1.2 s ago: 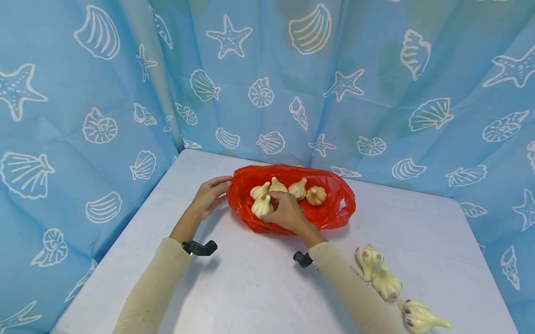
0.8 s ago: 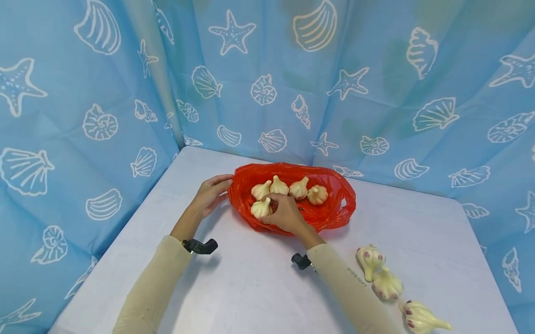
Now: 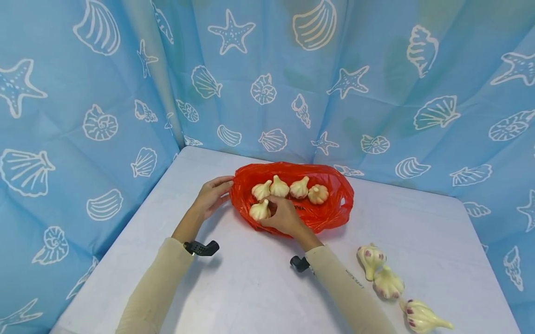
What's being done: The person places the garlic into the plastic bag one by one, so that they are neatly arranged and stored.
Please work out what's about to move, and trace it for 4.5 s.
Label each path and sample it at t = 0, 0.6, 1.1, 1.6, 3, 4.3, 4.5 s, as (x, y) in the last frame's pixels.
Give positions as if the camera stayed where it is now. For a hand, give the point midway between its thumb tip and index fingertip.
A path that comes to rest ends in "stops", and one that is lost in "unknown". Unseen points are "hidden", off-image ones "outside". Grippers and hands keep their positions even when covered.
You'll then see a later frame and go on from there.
right hand: (264, 212) (264, 211) (270, 206) (290, 198) (382, 241) (385, 275) (385, 277)

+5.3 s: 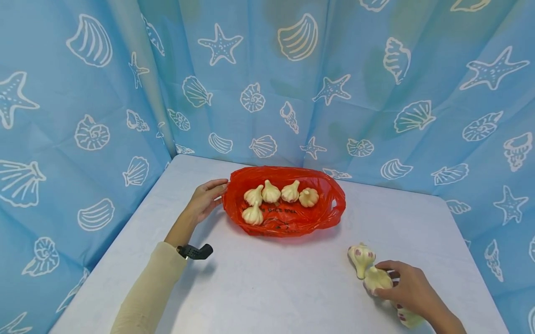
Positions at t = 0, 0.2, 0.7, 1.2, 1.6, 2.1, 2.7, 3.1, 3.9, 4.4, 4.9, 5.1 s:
white garlic bulb: (378, 280) (379, 276) (374, 254) (356, 228) (332, 210) (303, 200) (279, 208) (275, 211) stops
right hand: (373, 275) (373, 271) (369, 250) (354, 224) (332, 207) (303, 198) (281, 204) (277, 207) (275, 211) (275, 211) (278, 209) (280, 207)

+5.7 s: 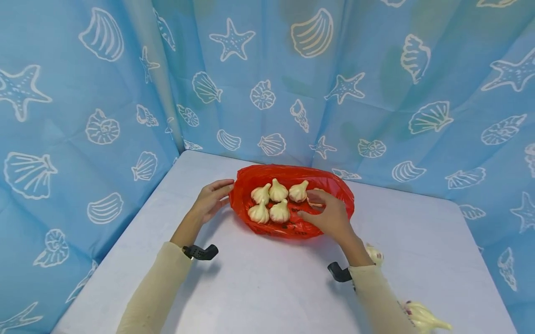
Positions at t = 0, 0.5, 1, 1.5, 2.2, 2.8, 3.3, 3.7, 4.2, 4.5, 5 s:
white garlic bulb with purple spots: (422, 316) (422, 316) (422, 316) (422, 316) (422, 316) (417, 318) (411, 315) (408, 313) (404, 309) stops
right hand: (306, 201) (344, 203) (399, 226) (427, 263) (431, 298) (418, 307) (405, 304) (401, 306) (394, 304) (393, 308) (398, 307)

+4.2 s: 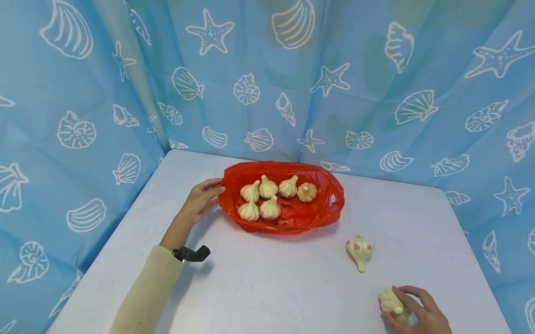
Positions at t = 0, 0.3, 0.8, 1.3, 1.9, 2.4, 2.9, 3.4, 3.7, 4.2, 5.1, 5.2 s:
white garlic bulb with purple spots: (392, 302) (391, 301) (393, 302) (397, 301) (393, 274) (369, 236) (341, 210) (316, 197) (307, 194) (298, 201) (290, 206) (290, 207)
right hand: (383, 294) (383, 298) (388, 298) (389, 296) (387, 268) (365, 232) (338, 209) (315, 196) (306, 195) (299, 200) (292, 205) (292, 205)

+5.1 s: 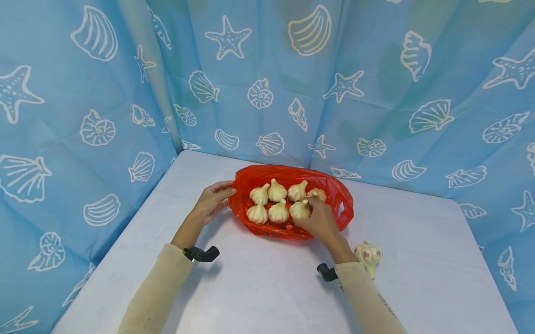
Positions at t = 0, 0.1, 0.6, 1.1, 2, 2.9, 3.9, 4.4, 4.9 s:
right hand: (301, 209) (301, 210) (300, 210) (301, 211) (299, 212) (317, 201) (376, 227) (373, 243) (371, 252)

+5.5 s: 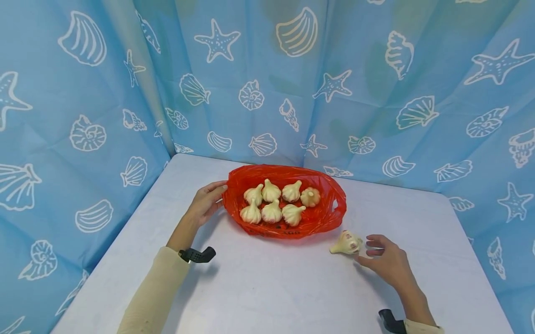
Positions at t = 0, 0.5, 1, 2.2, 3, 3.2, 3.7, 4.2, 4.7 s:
white garlic bulb with purple spots: (347, 244) (346, 239) (348, 234) (368, 244) (366, 235) (366, 230) (362, 219) (353, 209) (334, 199)
right hand: (360, 245) (346, 233) (346, 233) (364, 241) (362, 232) (361, 227) (359, 217) (351, 209) (334, 200)

